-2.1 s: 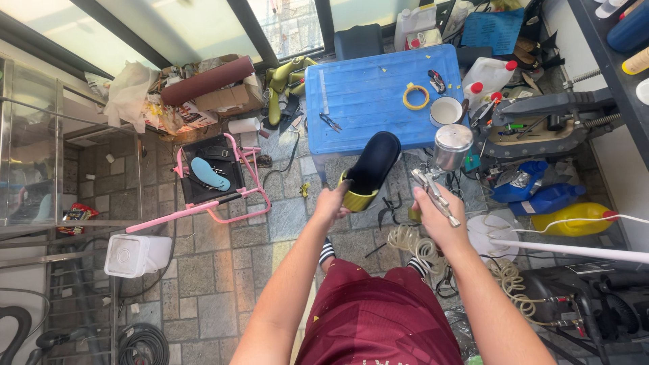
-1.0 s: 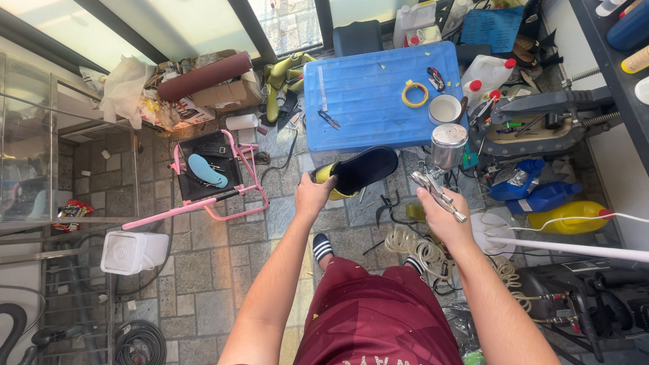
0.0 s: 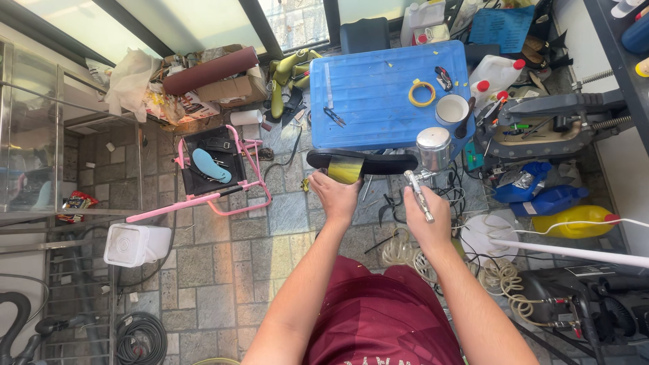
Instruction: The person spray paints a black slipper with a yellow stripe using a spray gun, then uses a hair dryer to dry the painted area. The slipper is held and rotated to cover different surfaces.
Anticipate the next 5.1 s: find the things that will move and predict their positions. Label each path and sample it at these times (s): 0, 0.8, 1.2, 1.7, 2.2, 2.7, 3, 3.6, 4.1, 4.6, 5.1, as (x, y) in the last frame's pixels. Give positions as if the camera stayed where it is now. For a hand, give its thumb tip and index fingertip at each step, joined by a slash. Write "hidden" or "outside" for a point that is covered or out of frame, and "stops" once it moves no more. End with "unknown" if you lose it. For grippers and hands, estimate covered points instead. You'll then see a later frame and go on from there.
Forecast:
black slipper with yellow strap: (361, 164) (361, 163) (360, 159) (357, 177) (361, 184) (360, 183) (361, 182) (357, 179) (362, 172) (381, 189) (381, 197)
metal spray gun with paint cup: (424, 176) (418, 179) (456, 183) (429, 181) (423, 177) (410, 189) (413, 187) (407, 192) (428, 179) (440, 166) (445, 173)
left hand: (360, 179)/(324, 172) (362, 179)/(328, 173) (359, 175)/(326, 168) (340, 172)/(363, 150) (345, 178)/(365, 157) (343, 176)/(362, 153) (344, 176)/(361, 153) (346, 180)/(353, 150) (342, 178)/(359, 168) (359, 200)/(380, 193) (370, 202)/(354, 184)
right hand: (408, 189)/(412, 205) (398, 191)/(402, 210) (434, 191)/(433, 204) (412, 198)/(416, 206) (407, 193)/(414, 207) (397, 205)/(402, 218) (399, 204)/(404, 217) (393, 209)/(400, 223) (410, 194)/(417, 209) (394, 187)/(416, 184) (403, 196)/(422, 191)

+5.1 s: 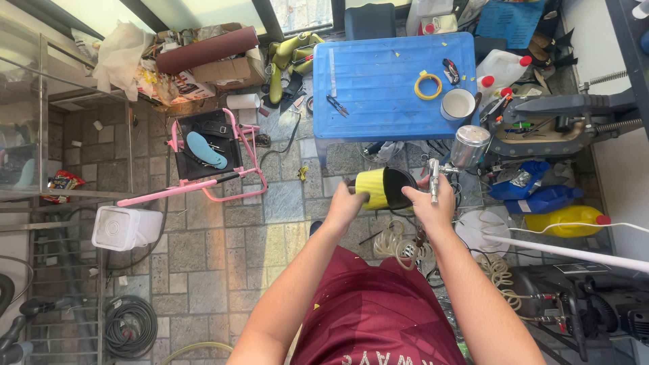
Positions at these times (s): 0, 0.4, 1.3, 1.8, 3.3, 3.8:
black slipper with yellow strap: (382, 189) (352, 161) (339, 139) (337, 139) (364, 158) (362, 151)
metal spray gun with paint cup: (449, 167) (439, 173) (419, 173) (422, 180) (419, 173) (407, 190)
left hand: (371, 193)/(355, 174) (364, 184)/(345, 155) (359, 167)/(334, 143) (356, 160)/(326, 137) (339, 187)/(360, 163) (344, 184)/(356, 152)
right hand: (405, 189)/(424, 185) (417, 185)/(417, 199) (400, 188)/(406, 206) (403, 195)/(404, 211) (401, 188)/(407, 201) (394, 208)/(399, 221)

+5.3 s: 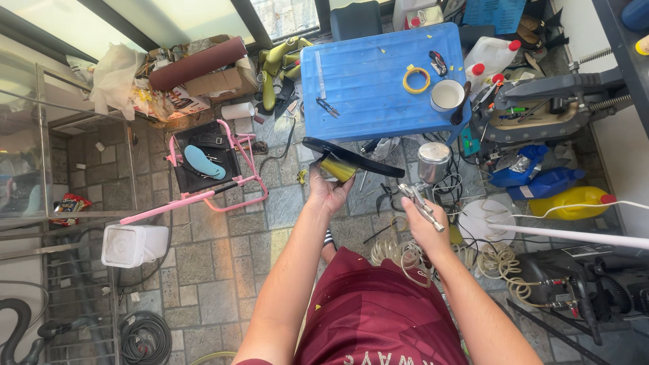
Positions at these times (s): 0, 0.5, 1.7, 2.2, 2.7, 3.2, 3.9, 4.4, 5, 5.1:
black slipper with yellow strap: (350, 160) (352, 164) (346, 163) (347, 157) (335, 155) (360, 139) (394, 147) (395, 152) (410, 159) (408, 163)
metal spray gun with paint cup: (425, 189) (428, 181) (405, 177) (529, 201) outside outside outside outside stops
left hand: (316, 158)/(346, 169) (318, 169)/(343, 166) (318, 169)/(348, 168) (314, 167)/(340, 163) (326, 151)/(328, 152) (358, 124)/(358, 131) (395, 130)/(394, 140) (393, 137)/(394, 145) (404, 157)/(397, 148) (403, 158)/(396, 143)
right hand: (405, 200)/(409, 214) (406, 192)/(409, 205) (385, 195)/(390, 210) (477, 217)/(481, 213) (593, 269)/(607, 268) outside outside outside (599, 286)/(633, 308) (588, 268)/(621, 285)

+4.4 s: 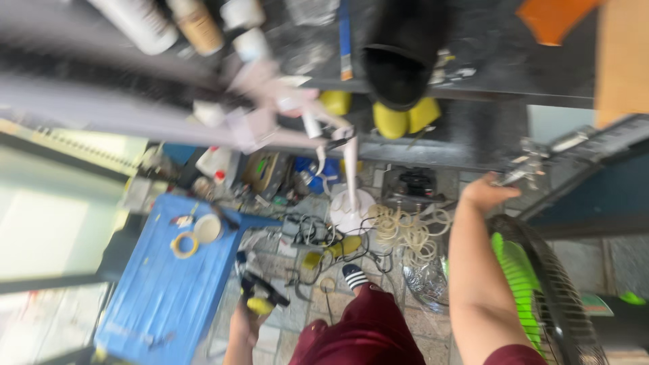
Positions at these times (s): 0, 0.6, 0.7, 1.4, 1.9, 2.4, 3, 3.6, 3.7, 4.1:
black slipper with yellow strap: (261, 292) (272, 284) (274, 288) outside (197, 344) outside (231, 322) (251, 313) (257, 311) (264, 299)
pink and white hair dryer: (310, 111) (310, 111) (310, 111) (310, 111) hidden hidden (347, 128) (310, 203) (330, 213) (324, 233)
left hand: (244, 290)/(256, 288) (265, 291)/(258, 287) (266, 292)/(253, 287) outside outside/(176, 356) outside (239, 354)/(212, 329) (252, 347)/(231, 313) (255, 343)/(235, 309) (257, 330)/(245, 294)
right hand: (494, 174)/(515, 183) (429, 206)/(450, 198) (414, 205)/(431, 195) (334, 173)/(339, 162) unknown

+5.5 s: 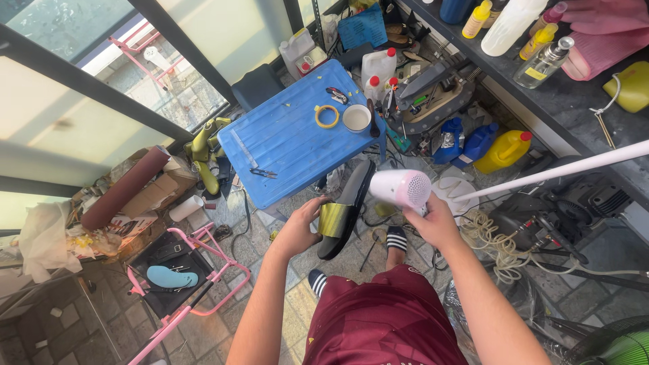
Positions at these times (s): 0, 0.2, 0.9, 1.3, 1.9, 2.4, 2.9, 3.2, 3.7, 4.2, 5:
black slipper with yellow strap: (345, 211) (343, 211) (340, 208) (339, 208) (336, 207) (335, 207) (335, 209) (333, 210) (333, 213) stops
pink and white hair dryer: (402, 190) (397, 193) (392, 191) (387, 195) (385, 194) (380, 200) (380, 200) (374, 203) (378, 189) (376, 192) (386, 176)
left hand: (321, 237)/(331, 197) (321, 237)/(331, 197) (320, 236)/(324, 195) (319, 237)/(322, 195) (319, 236)/(320, 195) (321, 237)/(318, 196) (320, 239)/(317, 198) (320, 239)/(317, 199) (317, 242)/(317, 200) (316, 243)/(318, 200) (316, 244)/(313, 203)
right hand: (405, 212)/(405, 194) (403, 212)/(403, 195) (400, 215)/(399, 195) (396, 215)/(392, 194) (393, 218)/(390, 198) (391, 221)/(385, 200) (388, 220)/(383, 198) (385, 218)/(381, 200) (384, 207)/(383, 187) (385, 208)/(382, 188) (389, 195)/(391, 172)

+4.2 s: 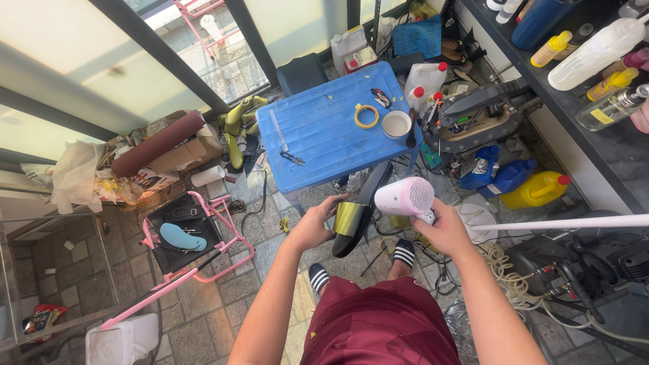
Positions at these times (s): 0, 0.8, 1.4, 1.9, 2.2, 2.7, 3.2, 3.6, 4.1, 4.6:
black slipper with yellow strap: (359, 211) (355, 210) (349, 211) (336, 205) (331, 202) (330, 201) stops
pink and white hair dryer: (407, 199) (422, 185) (397, 185) (386, 202) (381, 208) (379, 215) (377, 213) (376, 204) (379, 210) (378, 210)
left hand: (337, 236)/(348, 194) (336, 236)/(341, 196) (330, 238)/(336, 196) (330, 228)/(320, 192) (327, 224)/(315, 189) (329, 220)/(314, 188) stops
right hand: (412, 216)/(413, 196) (421, 204)/(428, 182) (401, 206)/(405, 188) (396, 223)/(395, 207) (393, 228)/(390, 208) (393, 230)/(389, 212) (389, 227)/(387, 208) (393, 227)/(387, 203) (395, 226)/(390, 204) (406, 205)/(394, 210)

